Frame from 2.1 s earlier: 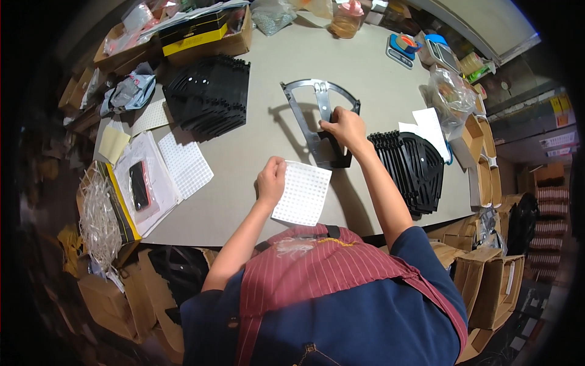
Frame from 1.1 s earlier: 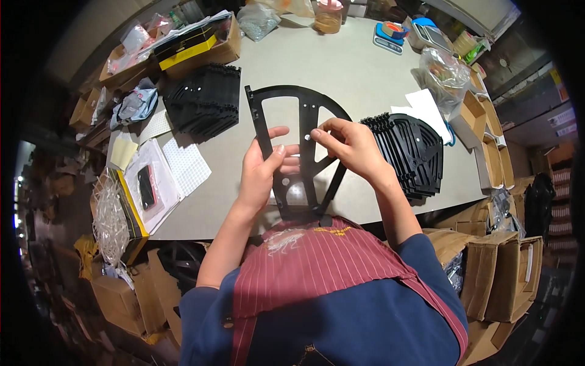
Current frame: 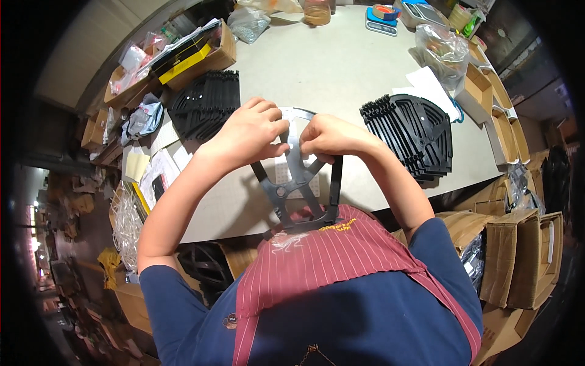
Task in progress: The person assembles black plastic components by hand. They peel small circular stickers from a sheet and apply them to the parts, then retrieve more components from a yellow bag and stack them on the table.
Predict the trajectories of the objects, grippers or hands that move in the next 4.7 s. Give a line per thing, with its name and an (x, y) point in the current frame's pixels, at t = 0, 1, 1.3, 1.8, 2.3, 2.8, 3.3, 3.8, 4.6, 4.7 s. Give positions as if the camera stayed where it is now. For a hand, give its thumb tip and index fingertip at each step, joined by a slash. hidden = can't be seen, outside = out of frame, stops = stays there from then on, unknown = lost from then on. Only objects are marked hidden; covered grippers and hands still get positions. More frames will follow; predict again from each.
black plastic fan-shaped frame: (298, 169) (294, 151) (317, 133) (333, 174) (331, 179) stops
left hand: (280, 146)/(284, 125) (274, 144)/(271, 155) (285, 144)/(291, 151) (294, 166)/(296, 162) (297, 173)/(302, 166) stops
right hand: (307, 152)/(316, 159) (320, 148)/(328, 141) (360, 109)/(327, 118) (364, 134)/(310, 159) (355, 139)/(309, 167) (354, 140)/(308, 166) (350, 141)/(308, 167) (346, 140)/(306, 167) stops

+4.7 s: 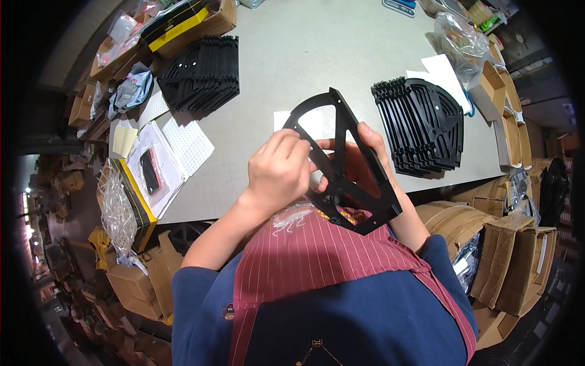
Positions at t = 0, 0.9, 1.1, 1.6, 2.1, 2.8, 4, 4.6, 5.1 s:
black plastic fan-shaped frame: (338, 163) (340, 165) (345, 161) (449, 117) (438, 117) (400, 100) hidden hidden hidden
stack of black plastic frames: (420, 124) (420, 124) (420, 124) (420, 124) (422, 125) (396, 100) (290, 23) (296, 23) (292, 25)
left hand: (303, 155)/(308, 148) (292, 172)/(310, 160) (281, 166)/(295, 156) (300, 162)/(309, 155) (331, 169)/(336, 151) (348, 153)/(353, 147) (251, 159)/(247, 142) (255, 152)/(246, 138) (260, 151)/(255, 137)
right hand: (364, 123)/(315, 151) (370, 126)/(318, 150) (389, 125)/(355, 135) (476, 119)/(473, 112) (455, 134)/(448, 140) (419, 132)/(415, 133) (320, 31)/(327, 22) (342, 26)/(343, 30) (325, 118)/(322, 109)

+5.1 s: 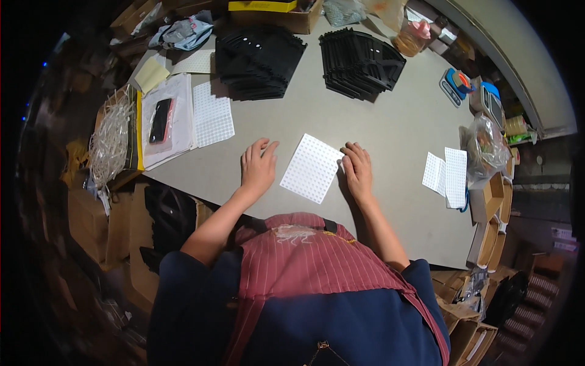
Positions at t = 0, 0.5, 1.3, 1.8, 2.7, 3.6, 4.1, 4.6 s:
white sticker sheet: (312, 168) (310, 177) (302, 181) (313, 185) (320, 182) (280, 119) stops
left hand: (273, 159)/(276, 145) (291, 174)/(293, 162) (287, 178)/(287, 168) (301, 175)/(304, 168) (313, 170)/(313, 152) (251, 232)/(243, 219) (251, 257)/(249, 253) (254, 278)/(254, 270)
right hand: (344, 160)/(345, 150) (335, 170)/(341, 163) (354, 156)/(320, 152) (344, 179)/(350, 153) (341, 175)/(343, 177) (265, 175)/(260, 174) (268, 178)/(262, 174) (256, 216)/(247, 200)

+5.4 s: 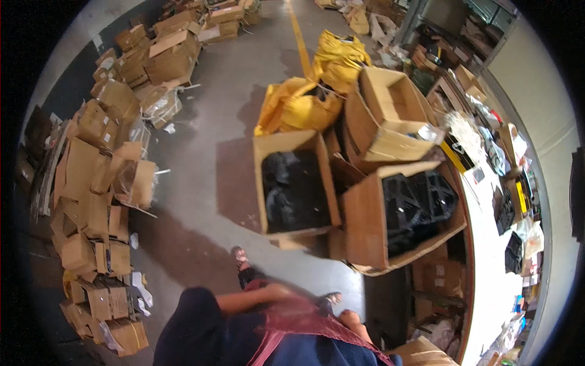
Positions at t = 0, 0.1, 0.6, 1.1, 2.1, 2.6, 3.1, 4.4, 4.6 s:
yellow woven bag: (277, 105) (277, 105) (277, 105) (277, 105) (290, 100) (288, 72) (298, 56) (278, 81) (283, 82)
left hand: (285, 299)/(283, 298) (262, 291)/(262, 291) (177, 242)/(177, 242) (169, 197)/(170, 201) (215, 64)/(214, 67) (283, 53)/(283, 59) (290, 37)/(300, 37) (299, 36)/(302, 37) (298, 35)/(304, 35)
right hand: (337, 318)/(341, 318) (326, 312)/(329, 313) (221, 195)/(224, 196) (211, 150)/(209, 152) (287, 110)/(287, 116) (294, 47)/(292, 51) (320, 55)/(330, 51) (288, 93)/(295, 98) (287, 91)/(294, 96)

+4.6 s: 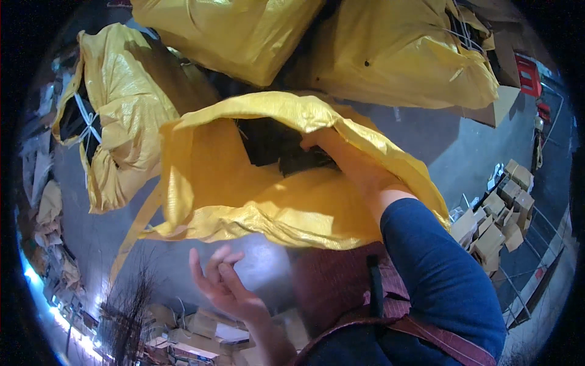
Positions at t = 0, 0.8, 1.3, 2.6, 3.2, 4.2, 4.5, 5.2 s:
yellow woven bag: (288, 174) (306, 185) (315, 139) stops
bundle of black plastic frames: hidden hidden hidden (199, 320) (326, 320) (498, 218) (536, 200) (565, 132)
bundle of black plastic frames: hidden hidden hidden (326, 247) (367, 240) (498, 228) (524, 219) (559, 156)
white tie strap: hidden hidden hidden (288, 241) hidden (502, 214) (528, 210) (560, 154)
left hand: (221, 267)/(192, 254) (257, 224)/(245, 204) (269, 260)/(248, 241) (223, 361)/outside outside (502, 240)/(523, 222) (538, 212)/(551, 199) unknown
right hand: (310, 147)/(302, 130) (278, 195)/(276, 182) (297, 158)/(306, 152) (342, 233)/(339, 230) (395, 208)/(374, 217) (501, 247)/(498, 232) (522, 238)/(521, 223) (560, 166)/(557, 151)

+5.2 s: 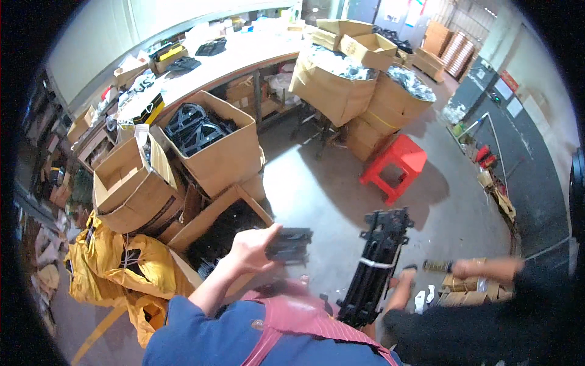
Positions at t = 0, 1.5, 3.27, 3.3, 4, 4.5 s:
bundle of black plastic frames: (288, 245) (194, 77) (195, 78) (195, 78) (195, 78) (191, 81)
bundle of black plastic frames: (377, 267) (254, 43) (241, 44) (242, 45) (241, 40) (236, 42)
white tie strap: (378, 264) (251, 41) (233, 56) (233, 55) (194, 46) (194, 93)
left hand: (282, 260)/(282, 226) (185, 89)/(187, 88) (231, 58)/(231, 58) (232, 58)/(232, 57) (180, 37)/(177, 37) (179, 87)/(177, 90)
right hand: (385, 283)/(372, 263) (272, 42)/(257, 44) (236, 55)/(231, 47) (237, 57)/(232, 47) (230, 50)/(225, 45) (202, 65)/(196, 65)

